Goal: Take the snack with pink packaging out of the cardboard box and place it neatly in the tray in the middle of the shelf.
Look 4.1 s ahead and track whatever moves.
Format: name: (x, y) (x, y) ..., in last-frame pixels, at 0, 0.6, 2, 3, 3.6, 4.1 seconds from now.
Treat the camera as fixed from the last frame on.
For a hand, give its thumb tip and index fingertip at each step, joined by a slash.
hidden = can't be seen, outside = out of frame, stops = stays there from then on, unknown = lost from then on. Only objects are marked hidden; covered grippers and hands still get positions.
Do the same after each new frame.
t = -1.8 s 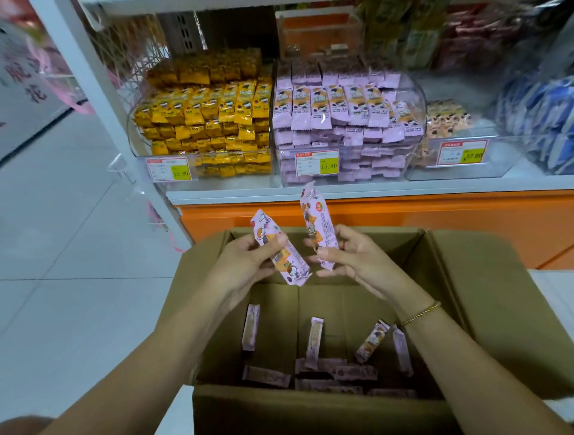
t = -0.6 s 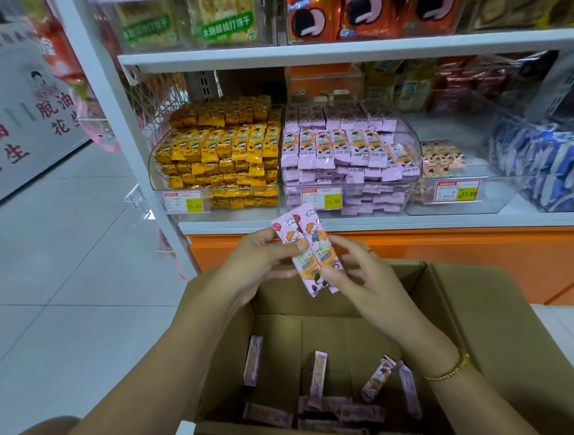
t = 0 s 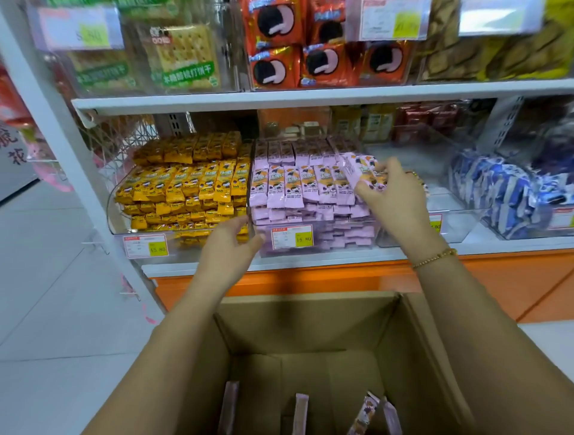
pink snack packet: (300, 414) (300, 414) (300, 421) (290, 400) (258, 327) (290, 298)
pink snack packet: outside outside outside (280, 403) (238, 346) (264, 327)
left hand: (266, 231)/(256, 214) (268, 237)/(253, 212) (178, 420)/(177, 387) (179, 412)/(178, 380) (228, 327)/(246, 328) (266, 301)/(268, 297)
right hand: (359, 182)/(378, 171) (360, 172)/(366, 160) (309, 430)/(298, 409) (290, 405)/(295, 395) (259, 352)/(247, 324) (295, 317)/(297, 288)

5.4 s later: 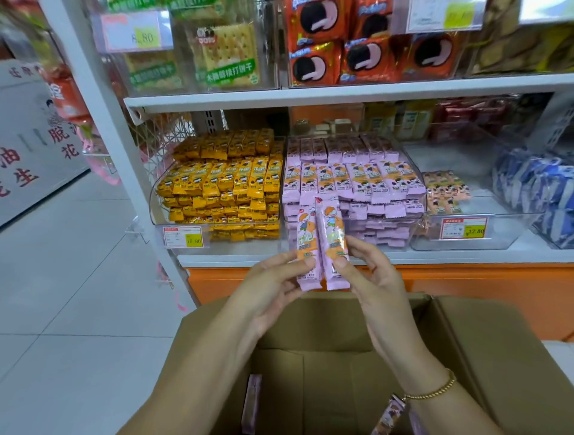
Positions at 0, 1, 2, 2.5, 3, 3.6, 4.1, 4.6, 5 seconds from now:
pink snack packet: (333, 242) (335, 137) (309, 141) stops
pink snack packet: (308, 247) (319, 135) (294, 142) stops
pink snack packet: (252, 403) (252, 403) (252, 403) (252, 403) (252, 403) (255, 420) (268, 365) (274, 362) (272, 281)
pink snack packet: outside outside outside outside (258, 424) (263, 426) (280, 362) (283, 334) (281, 266)
left hand: (316, 263)/(320, 252) (289, 199)/(274, 175) (267, 244)/(265, 251) outside/(203, 403) (201, 424)/(206, 400) (201, 422)/(205, 396) (213, 407)/(205, 381) (270, 317)/(274, 314) (267, 248)/(267, 247)
right hand: (335, 259)/(338, 237) (322, 151)/(337, 133) (286, 198)/(301, 210) (280, 421)/(283, 409) (272, 396)/(255, 380) (271, 415)/(250, 395) (281, 367)/(269, 374) (285, 336)/(264, 337) (287, 317)/(286, 255)

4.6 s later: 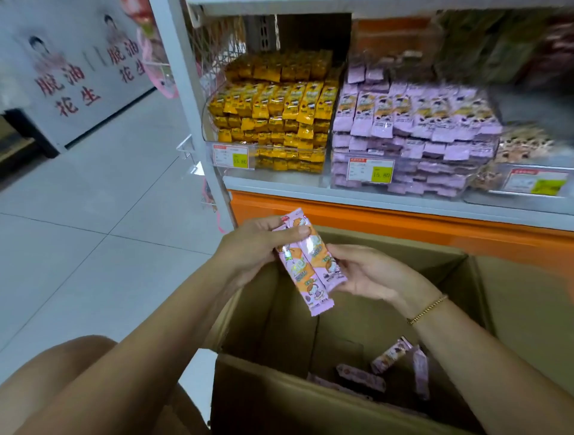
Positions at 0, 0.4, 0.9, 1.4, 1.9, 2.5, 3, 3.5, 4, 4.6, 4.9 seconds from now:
pink snack packet: (303, 276) (313, 202) (394, 85) (389, 71) (385, 61) stops
pink snack packet: (317, 251) (325, 185) (419, 75) (409, 67) (403, 61) stops
pink snack packet: (391, 355) (391, 355) (391, 355) (391, 355) (391, 355) (391, 355) (391, 355) (375, 350) (351, 338) (325, 318) (314, 286)
pink snack packet: (361, 377) (361, 377) (361, 377) (361, 377) (361, 377) (361, 377) (361, 377) (361, 377) (355, 354) (334, 324) (328, 298)
left hand: (307, 233)/(310, 234) (313, 168)/(313, 170) (339, 106)/(333, 92) (368, 64)/(363, 54) (359, 71)/(366, 54) (354, 94)/(343, 116) (314, 315)/(309, 304) (322, 392)/(310, 374) (324, 392)/(311, 378) (317, 310)/(302, 297) (322, 298)/(312, 297)
right hand: (319, 251)/(297, 253) (323, 235)/(332, 177) (404, 103)/(427, 83) (387, 59)/(410, 80) (379, 77)/(389, 57) (381, 115)/(401, 118) (384, 316)/(375, 307) (386, 352)/(389, 346) (368, 369)/(365, 333) (354, 335)/(336, 315) (350, 308)/(321, 276)

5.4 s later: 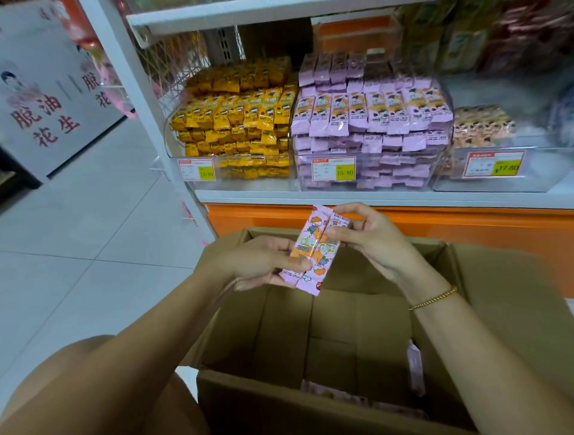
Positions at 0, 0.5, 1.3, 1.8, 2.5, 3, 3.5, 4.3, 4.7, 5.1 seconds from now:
pink snack packet: (306, 244) (295, 215) (337, 95) (383, 58) (372, 62) stops
pink snack packet: (324, 254) (333, 192) (355, 79) (396, 53) (387, 59) (391, 65) stops
pink snack packet: (334, 393) (334, 393) (334, 393) (334, 393) (334, 393) (334, 393) (334, 393) (321, 383) (306, 298) (311, 246)
pink snack packet: hidden hidden hidden hidden hidden hidden (326, 401) (317, 399) (286, 313) (267, 275)
left hand: (312, 268)/(314, 260) (308, 229)/(312, 223) (341, 124)/(352, 115) (303, 141)/(296, 108) (305, 142)/(298, 107) (340, 319)/(329, 310) (288, 427)/(297, 423) outside/(295, 423) (302, 360)/(295, 347) (265, 264)/(279, 263)
right hand: (326, 234)/(329, 216) (356, 200)/(363, 202) (347, 131)/(381, 92) (387, 59)/(408, 77) (389, 58)/(394, 72) (352, 259)/(366, 254) (355, 373)/(360, 366) (323, 388)/(328, 390) (311, 309)/(300, 305) (313, 252)/(304, 255)

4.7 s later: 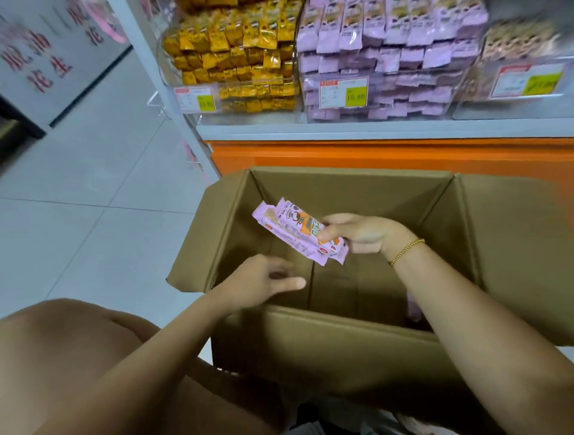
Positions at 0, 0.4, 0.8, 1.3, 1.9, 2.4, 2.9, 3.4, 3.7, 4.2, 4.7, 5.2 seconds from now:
pink snack packet: (311, 229) (317, 175) (319, 164) (302, 163) (342, 91) (352, 125) (394, 10) outside outside outside stops
pink snack packet: (290, 234) (270, 196) (270, 209) (289, 183) (296, 114) (326, 117) (370, 6) outside outside outside stops
left hand: (306, 285)/(300, 275) (269, 193)/(284, 193) (295, 194)/(289, 202) (288, 180)/(294, 168) (297, 104)/(305, 97) (329, 116)/(345, 114) (354, 28)/(364, 16) (313, 63)/(313, 25) (316, 69)/(313, 21) (367, 156)/(354, 160) (352, 346)/(364, 337) (347, 389)/(359, 377)
right hand: (316, 238)/(305, 237) (318, 181)/(309, 186) (321, 171)/(310, 174) (312, 181)/(311, 165) (348, 126)/(361, 91) (351, 97)/(369, 91) (364, 56)/outside outside outside (416, 63)/(430, 53) (407, 266)/(400, 265) (416, 309)/(402, 292)

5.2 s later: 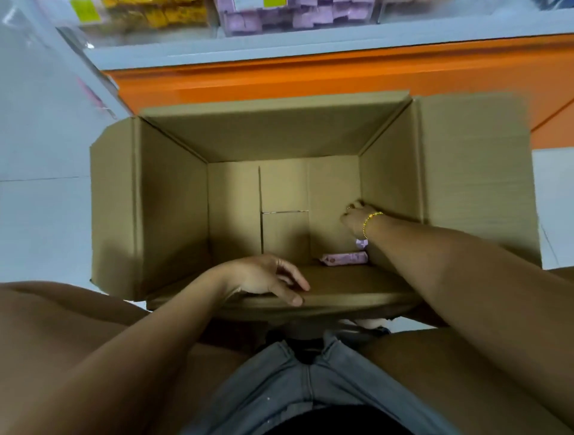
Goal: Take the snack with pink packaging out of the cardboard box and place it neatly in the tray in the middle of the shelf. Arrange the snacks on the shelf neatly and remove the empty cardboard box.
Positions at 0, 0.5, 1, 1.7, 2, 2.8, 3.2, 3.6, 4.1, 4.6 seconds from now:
pink snack packet: (361, 239) (341, 235) (336, 257) (295, 146) (281, 119) (295, 22) outside outside stops
pink snack packet: (344, 259) (344, 259) (327, 262) (266, 158) (249, 127) outside outside outside outside outside
left hand: (303, 304)/(312, 292) (302, 308)/(306, 293) (303, 302)/(307, 287) (275, 148)/(277, 154) (259, 105)/(267, 102) outside outside outside outside outside
right hand: (360, 230)/(347, 219) (345, 241)/(349, 229) (328, 265)/(337, 262) (285, 136)/(253, 154) (273, 110)/(264, 125) outside outside outside outside outside

